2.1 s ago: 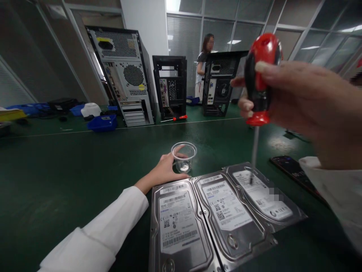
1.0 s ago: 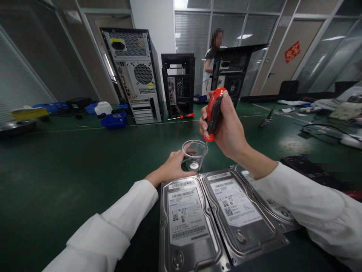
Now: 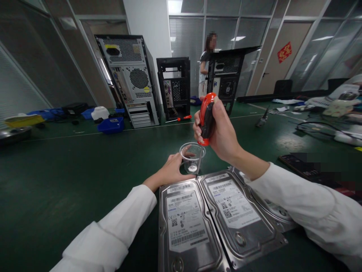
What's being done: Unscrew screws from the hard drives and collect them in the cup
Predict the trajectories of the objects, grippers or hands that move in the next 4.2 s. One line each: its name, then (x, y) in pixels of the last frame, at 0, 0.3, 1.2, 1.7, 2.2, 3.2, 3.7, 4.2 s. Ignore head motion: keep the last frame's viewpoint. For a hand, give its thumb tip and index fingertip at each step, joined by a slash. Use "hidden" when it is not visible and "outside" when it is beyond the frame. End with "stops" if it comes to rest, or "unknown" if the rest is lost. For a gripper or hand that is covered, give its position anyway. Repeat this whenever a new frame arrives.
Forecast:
red and black screwdriver: (205, 132) (205, 132) (204, 134) (204, 134) (202, 135) (195, 138) (197, 137) (197, 135)
right hand: (216, 98)/(203, 101) (214, 99)/(200, 100) (209, 105)/(200, 101) (211, 105)/(199, 100) (202, 110)/(200, 104) (187, 112)/(189, 109) (175, 113)/(192, 107) (182, 107)/(191, 108)

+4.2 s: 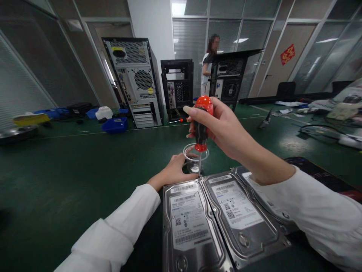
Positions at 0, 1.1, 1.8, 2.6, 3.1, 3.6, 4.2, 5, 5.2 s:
red and black screwdriver: (201, 136) (208, 134) (213, 134) (211, 136) (211, 134) (209, 133) (210, 135) (208, 136) (207, 137)
left hand: (198, 176)/(198, 158) (187, 164)/(188, 173) (196, 181)/(199, 177) (197, 183)/(195, 179) (197, 181)/(196, 178) (202, 179)/(199, 178) (201, 178)/(196, 178) (200, 180)/(200, 180) (203, 179)/(200, 180)
right hand: (188, 109)/(196, 110) (201, 102)/(196, 108) (206, 109)/(198, 105) (206, 110)/(197, 106) (207, 107)/(202, 103) (207, 102)/(195, 97) (200, 110)/(207, 99) (196, 118)/(197, 99) (191, 122)/(197, 101)

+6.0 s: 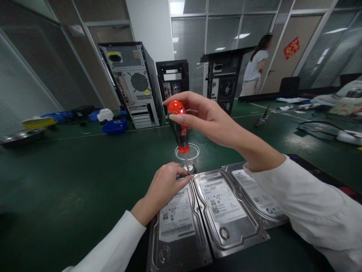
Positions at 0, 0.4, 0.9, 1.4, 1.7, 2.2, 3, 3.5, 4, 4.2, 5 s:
red and black screwdriver: (182, 138) (187, 137) (186, 137) (190, 136) (188, 136) (184, 138) stops
left hand: (193, 177)/(190, 179) (181, 172)/(184, 171) (187, 177)/(190, 175) (186, 178)/(190, 175) (186, 178)/(190, 176) (188, 177)/(189, 176) (188, 177)/(189, 175) (189, 177)/(189, 176) (188, 173)/(188, 175) (189, 174)/(187, 176) (188, 178)/(192, 178)
right hand: (176, 117)/(166, 106) (176, 117)/(177, 108) (179, 107)/(172, 104) (176, 116)/(186, 104) (177, 105)/(176, 103) (175, 109)/(169, 105) (177, 107)/(173, 104) (176, 111)/(170, 103) (180, 109)/(171, 103) stops

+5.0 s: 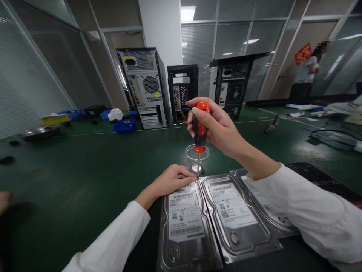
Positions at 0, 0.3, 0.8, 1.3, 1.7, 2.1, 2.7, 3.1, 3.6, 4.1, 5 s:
left hand: (197, 180)/(200, 180) (197, 180)/(200, 180) (195, 180)/(197, 179) (198, 181)/(197, 179) (197, 182)/(197, 179) (197, 182)/(197, 179) (200, 179)/(198, 178) (199, 179)/(196, 177) (188, 171)/(189, 175) (191, 175)/(196, 178) (194, 182)/(198, 180)
right hand: (197, 113)/(189, 107) (195, 114)/(190, 107) (193, 111)/(187, 108) (189, 109)/(187, 110) (192, 111)/(185, 107) (191, 115)/(190, 107) (197, 110)/(196, 102) (191, 112)/(195, 112) (191, 110)/(196, 107) (196, 105)/(199, 105) (204, 99)/(191, 108)

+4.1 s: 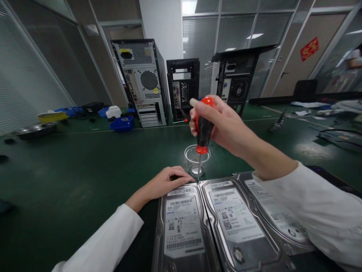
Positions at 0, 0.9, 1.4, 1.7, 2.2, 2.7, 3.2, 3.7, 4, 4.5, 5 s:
red and black screwdriver: (204, 138) (199, 137) (200, 146) (209, 132) (238, 126) (240, 129) (234, 133) (233, 136) (235, 136) (232, 136) (223, 134)
left hand: (191, 179)/(195, 182) (193, 187)/(198, 183) (193, 187)/(199, 183) (195, 188)/(199, 181) (199, 191)/(208, 186) (198, 192)/(208, 181) (194, 180)/(200, 165) (195, 182)/(205, 169) (194, 183)/(205, 171) (196, 184)/(205, 164) (194, 185)/(203, 161)
right hand: (196, 101)/(200, 101) (206, 94)/(190, 105) (202, 104)/(193, 115) (223, 82)/(204, 99) (246, 75)/(231, 98) (246, 86)/(225, 100) (237, 93)/(220, 106) (232, 97)/(218, 110) (235, 97)/(220, 111) (232, 99)/(218, 112) (235, 94)/(215, 103)

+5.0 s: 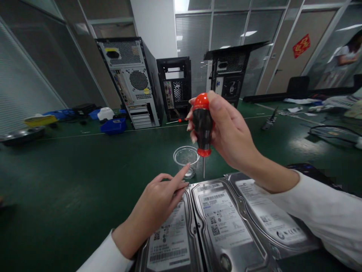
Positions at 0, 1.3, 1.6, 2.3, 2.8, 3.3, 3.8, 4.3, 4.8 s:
red and black screwdriver: (204, 138) (191, 142) (189, 142) (180, 144) (173, 154) (180, 151) (185, 149) (176, 149) (180, 145)
left hand: (184, 189)/(191, 164) (183, 190)/(188, 163) (182, 189)/(189, 167) (181, 188)/(188, 168) (178, 182)/(182, 175) (179, 181)/(183, 177) (177, 181)/(182, 176) (169, 170)/(171, 167) (150, 160)/(141, 171)
right hand: (211, 96)/(195, 105) (206, 97)/(190, 110) (200, 101)/(188, 102) (179, 107)/(167, 91) (164, 136)/(160, 117) (178, 99)/(158, 114) (184, 99)/(176, 107) (170, 109)/(159, 111) (187, 100)/(168, 108)

